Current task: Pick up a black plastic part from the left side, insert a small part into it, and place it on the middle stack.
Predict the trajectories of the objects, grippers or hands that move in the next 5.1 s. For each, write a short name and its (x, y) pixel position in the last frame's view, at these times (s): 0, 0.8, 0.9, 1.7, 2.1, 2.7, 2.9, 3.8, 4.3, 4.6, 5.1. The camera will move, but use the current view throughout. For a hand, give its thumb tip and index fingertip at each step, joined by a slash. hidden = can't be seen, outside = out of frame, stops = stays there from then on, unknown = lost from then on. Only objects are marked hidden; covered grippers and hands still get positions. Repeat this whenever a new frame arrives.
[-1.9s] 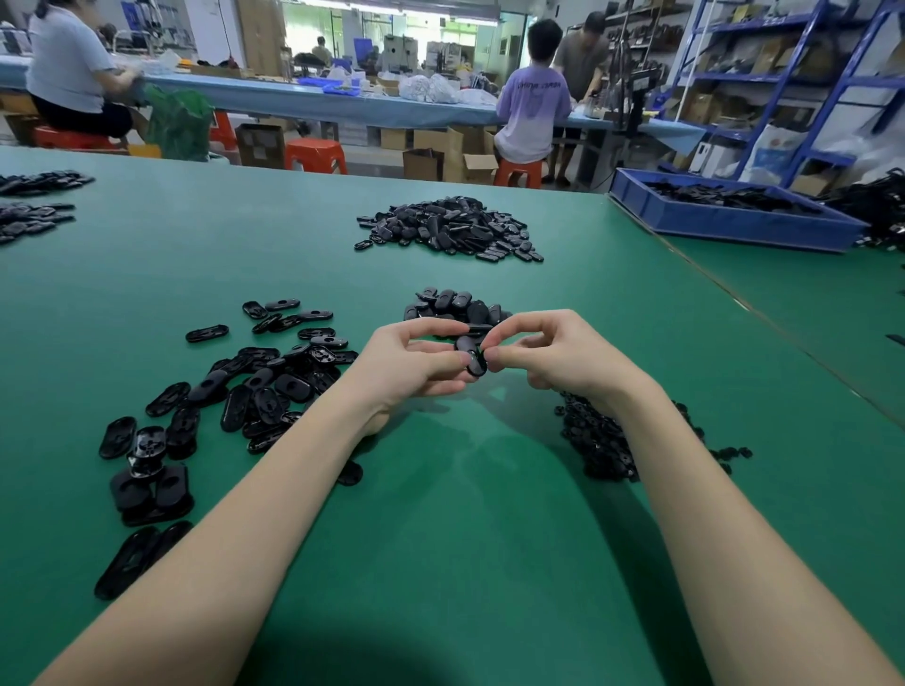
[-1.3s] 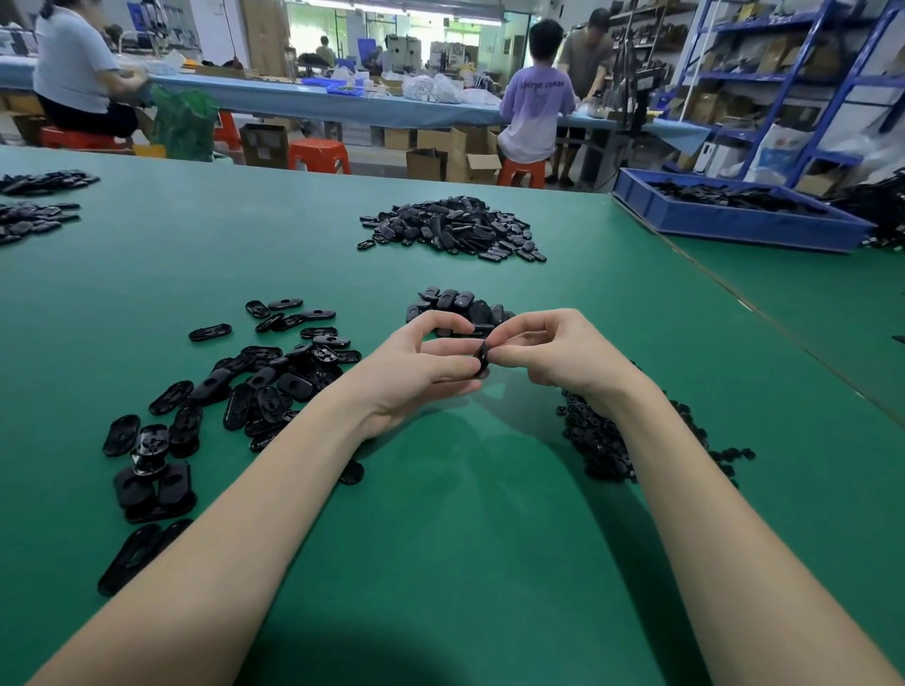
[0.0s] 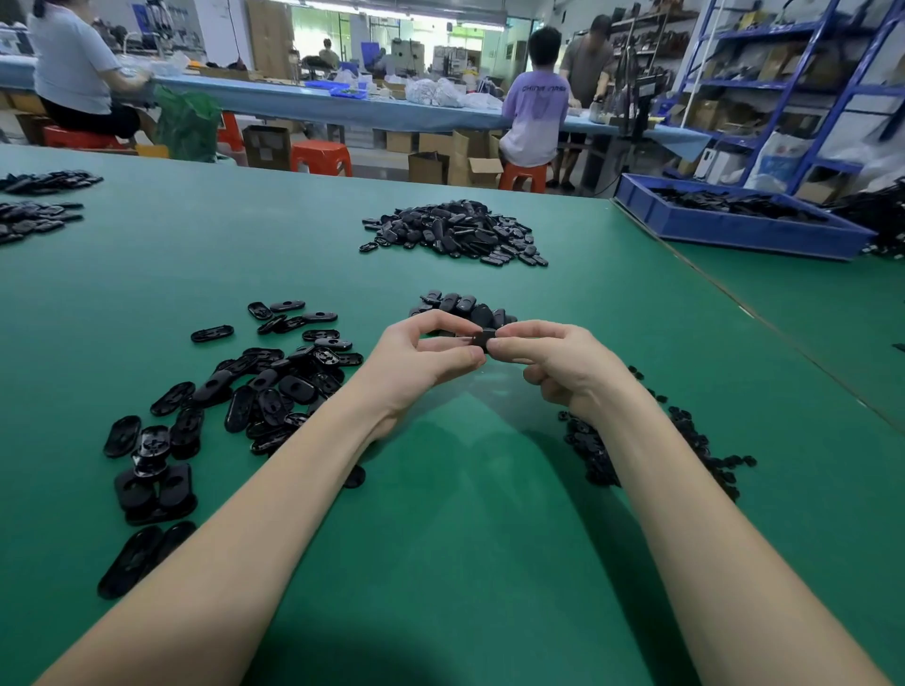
black oval plastic part: hidden hidden hidden hidden hidden (385, 394) (385, 394) (465, 350) (493, 374) (487, 368) (487, 358)
small black round insert: hidden hidden hidden hidden hidden hidden hidden hidden hidden (533, 373) (491, 356)
left hand: (480, 359)/(478, 336) (466, 351)/(466, 340) (468, 352)/(466, 340) (446, 329)/(435, 324) (441, 334)/(441, 335) (378, 316)/(384, 320) (401, 380)/(378, 376) (481, 347)/(465, 332) (486, 371)/(489, 359) (482, 366)/(481, 352) (483, 354)/(480, 341)
right hand: (485, 347)/(494, 343) (474, 347)/(488, 351) (474, 348)/(487, 353) (474, 335)/(478, 326) (483, 319)/(486, 312) (412, 384)/(399, 373) (413, 379)/(404, 370) (490, 350)/(479, 361) (557, 417)/(563, 406) (535, 365)/(532, 379) (497, 358)/(492, 358)

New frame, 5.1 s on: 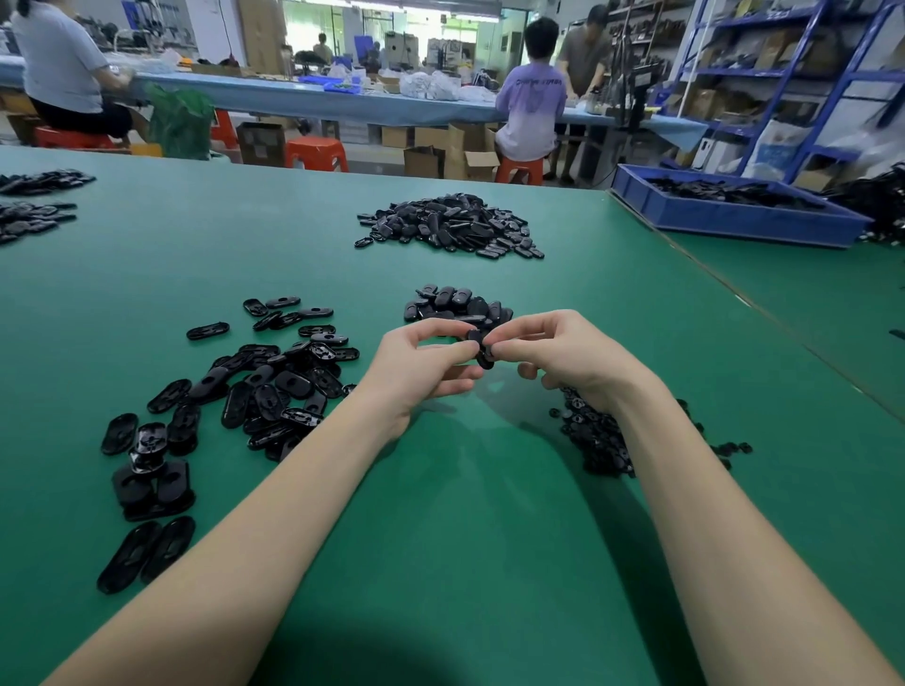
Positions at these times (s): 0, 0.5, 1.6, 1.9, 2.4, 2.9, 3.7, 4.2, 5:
black oval plastic part: (482, 351) (481, 343) (474, 346) (469, 347) (464, 343) (466, 309) hidden hidden hidden
left hand: (478, 347)/(476, 334) (479, 348)/(476, 330) (474, 350)/(462, 336) (474, 358)/(466, 342) (464, 347)/(453, 333) (469, 356)/(469, 352) (370, 333)/(382, 335) (336, 361)/(340, 350) (441, 334)/(451, 320)
right hand: (492, 351)/(487, 350) (483, 351)/(495, 345) (480, 346)/(488, 349) (479, 351)/(489, 353) (475, 352)/(474, 336) (476, 305)/(479, 304) (404, 347)/(403, 353) (391, 360)/(391, 367) (458, 340)/(459, 333)

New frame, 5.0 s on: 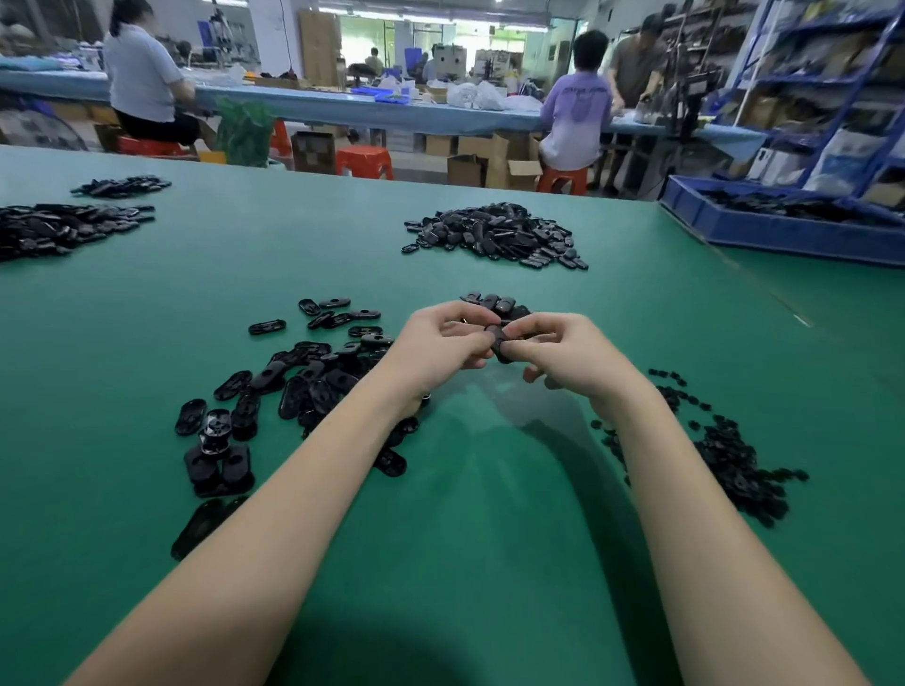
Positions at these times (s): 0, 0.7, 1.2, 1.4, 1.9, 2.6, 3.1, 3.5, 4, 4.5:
black oval plastic part: (498, 342) (522, 366) (520, 356) (520, 351) (523, 350) (514, 351) (512, 353) (511, 353) (518, 311) (509, 313)
left hand: (485, 340)/(496, 327) (509, 374)/(510, 354) (511, 365)/(505, 345) (515, 361)/(509, 341) (523, 361)/(519, 340) (510, 363)/(509, 342) (514, 361)/(507, 343) (516, 360)/(508, 345) (491, 339)/(489, 335) (503, 347)/(503, 348)
right hand: (501, 347)/(503, 341) (590, 433)/(591, 417) (546, 367)/(542, 362) (532, 352)/(531, 349) (526, 354)/(534, 351) (521, 353)/(528, 352) (523, 355)/(530, 357) (516, 357)/(530, 358) (523, 307)/(528, 308) (512, 305)/(518, 304)

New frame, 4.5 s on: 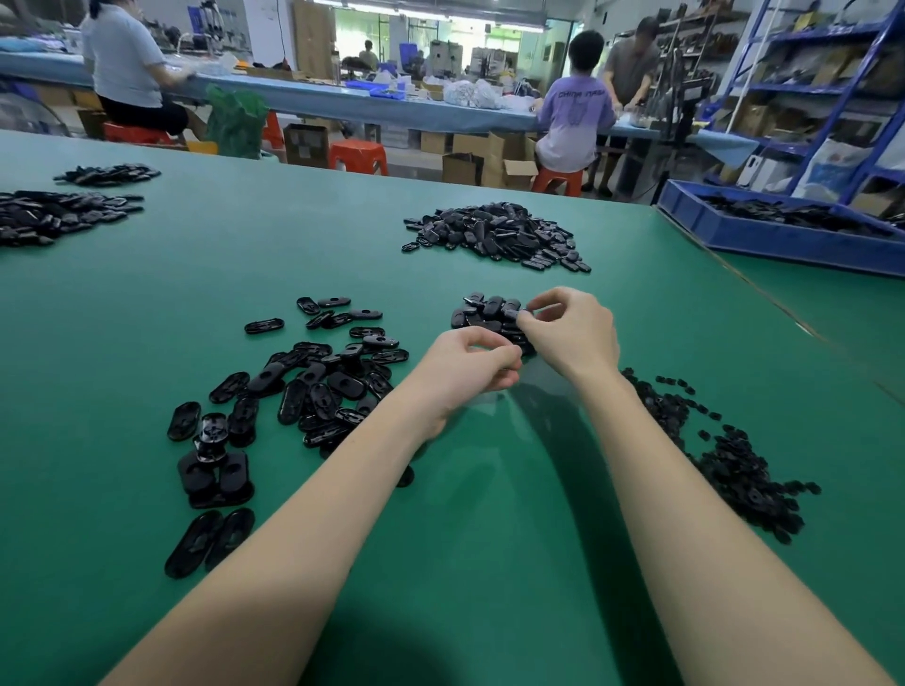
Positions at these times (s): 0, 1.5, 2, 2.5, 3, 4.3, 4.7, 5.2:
black oval plastic part: hidden (481, 329) (546, 376) (549, 386) (545, 369) (539, 356) (537, 353) (529, 355)
left hand: (514, 352)/(514, 354) (479, 326)/(479, 314) (534, 382)/(537, 360) (541, 396)/(541, 377) (540, 387)/(536, 357) (538, 374)/(531, 351) (528, 358)/(525, 343) (531, 365)/(522, 348)
right hand: (521, 309)/(527, 307) (481, 338)/(483, 337) (565, 375)/(564, 384) (610, 449)/(612, 436) (552, 370)/(557, 364) (543, 358)/(555, 355) (539, 355)/(553, 355) (536, 362)/(550, 363)

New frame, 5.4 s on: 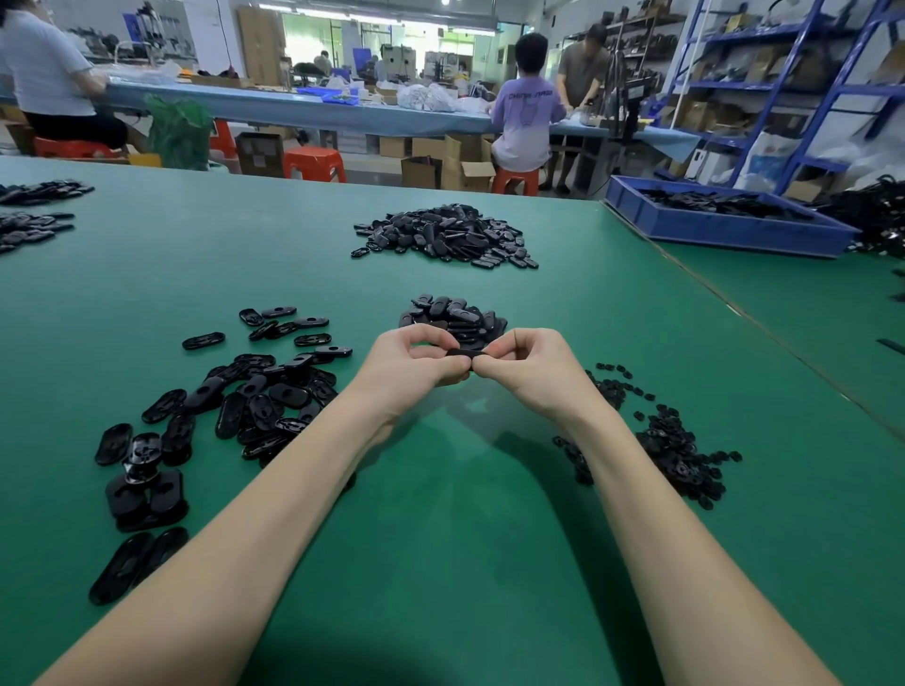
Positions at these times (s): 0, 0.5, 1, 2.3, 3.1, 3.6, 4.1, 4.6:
black oval plastic part: (465, 355) (463, 354) (462, 293) hidden hidden hidden hidden hidden
black oval plastic part: (332, 352) (332, 352) (332, 352) (332, 352) (440, 334) (494, 376) stops
left hand: (465, 364)/(454, 349) (455, 358)/(449, 344) (457, 358)/(458, 360) (329, 351)/(333, 341) (438, 342)/(432, 334) (493, 381)/(491, 375) (489, 366)/(489, 369) (480, 382)/(480, 358)
right hand: (471, 362)/(489, 362) (462, 364)/(466, 347) (461, 292)/(471, 294) (399, 367)/(399, 373) (443, 350)/(444, 350) (505, 381)/(501, 375) (528, 381)/(526, 384) (551, 444)/(548, 429)

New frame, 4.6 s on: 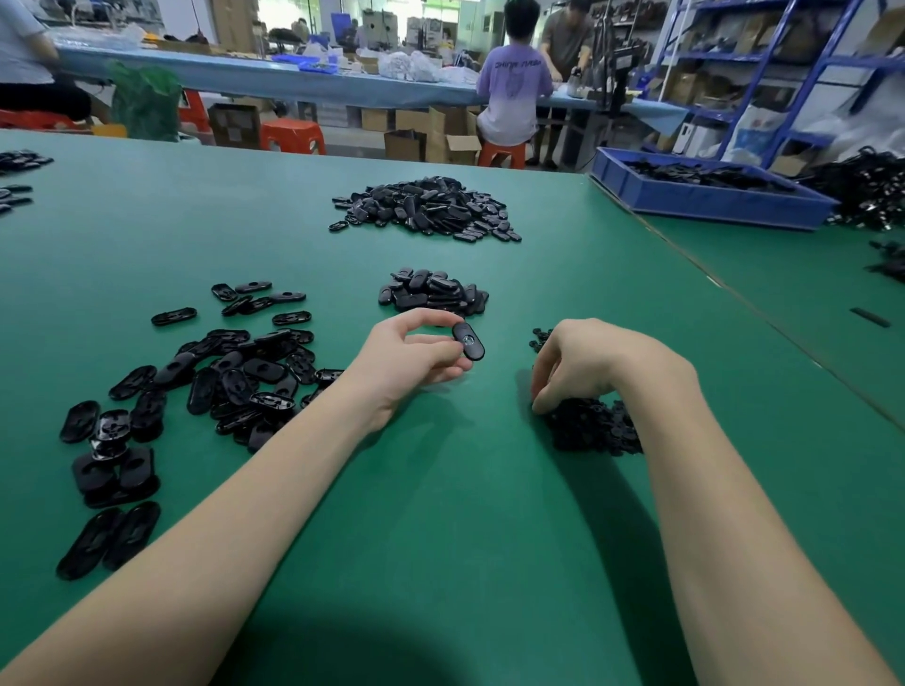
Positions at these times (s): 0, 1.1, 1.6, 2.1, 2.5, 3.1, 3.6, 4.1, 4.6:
black oval plastic part: (468, 341) (455, 318) (458, 323) (455, 324) (452, 326) (449, 327) (474, 291) (465, 295) (465, 295)
left hand: (458, 353)/(459, 329) (455, 338)/(452, 310) (458, 335)/(456, 313) (446, 336)/(447, 318) (456, 337)/(447, 321) (448, 334)/(439, 319) (466, 352)/(461, 356) (466, 355)/(461, 360) (382, 314)/(382, 322)
right hand: (530, 413)/(527, 399) (467, 324)/(471, 321) (464, 325)/(475, 316) (458, 327)/(473, 327) (463, 332)/(474, 331) (458, 338)/(458, 322) (477, 285)/(486, 282) (473, 298)/(470, 300) (436, 337)/(430, 342)

